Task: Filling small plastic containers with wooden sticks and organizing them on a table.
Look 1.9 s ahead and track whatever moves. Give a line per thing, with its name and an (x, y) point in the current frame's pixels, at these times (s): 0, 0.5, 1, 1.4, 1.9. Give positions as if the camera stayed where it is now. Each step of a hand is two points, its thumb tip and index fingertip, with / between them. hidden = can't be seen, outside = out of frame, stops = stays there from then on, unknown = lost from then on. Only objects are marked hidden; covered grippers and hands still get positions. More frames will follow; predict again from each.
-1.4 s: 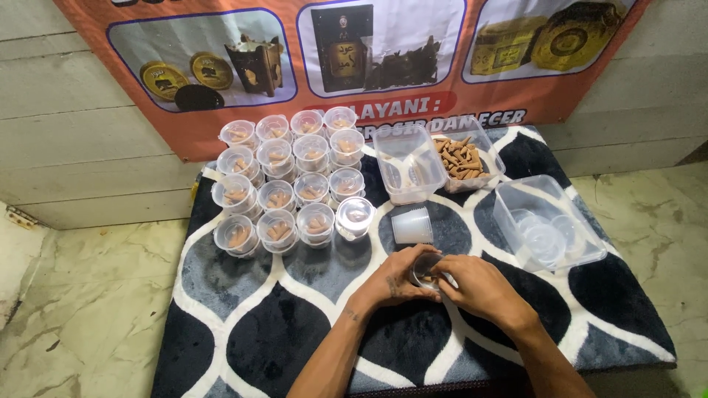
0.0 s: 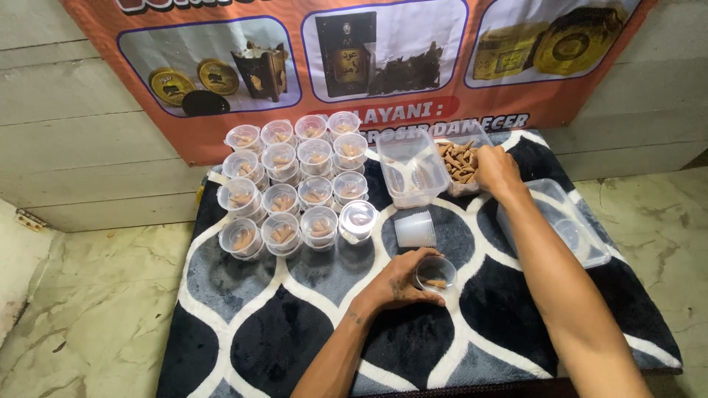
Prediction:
short brown wooden stick: hidden (473, 161) (438, 261) (433, 275) (435, 274)
right hand: (479, 175)/(473, 173) (477, 164)/(471, 160) (450, 266)/(441, 262) (442, 279)/(437, 279) (443, 278)/(437, 278)

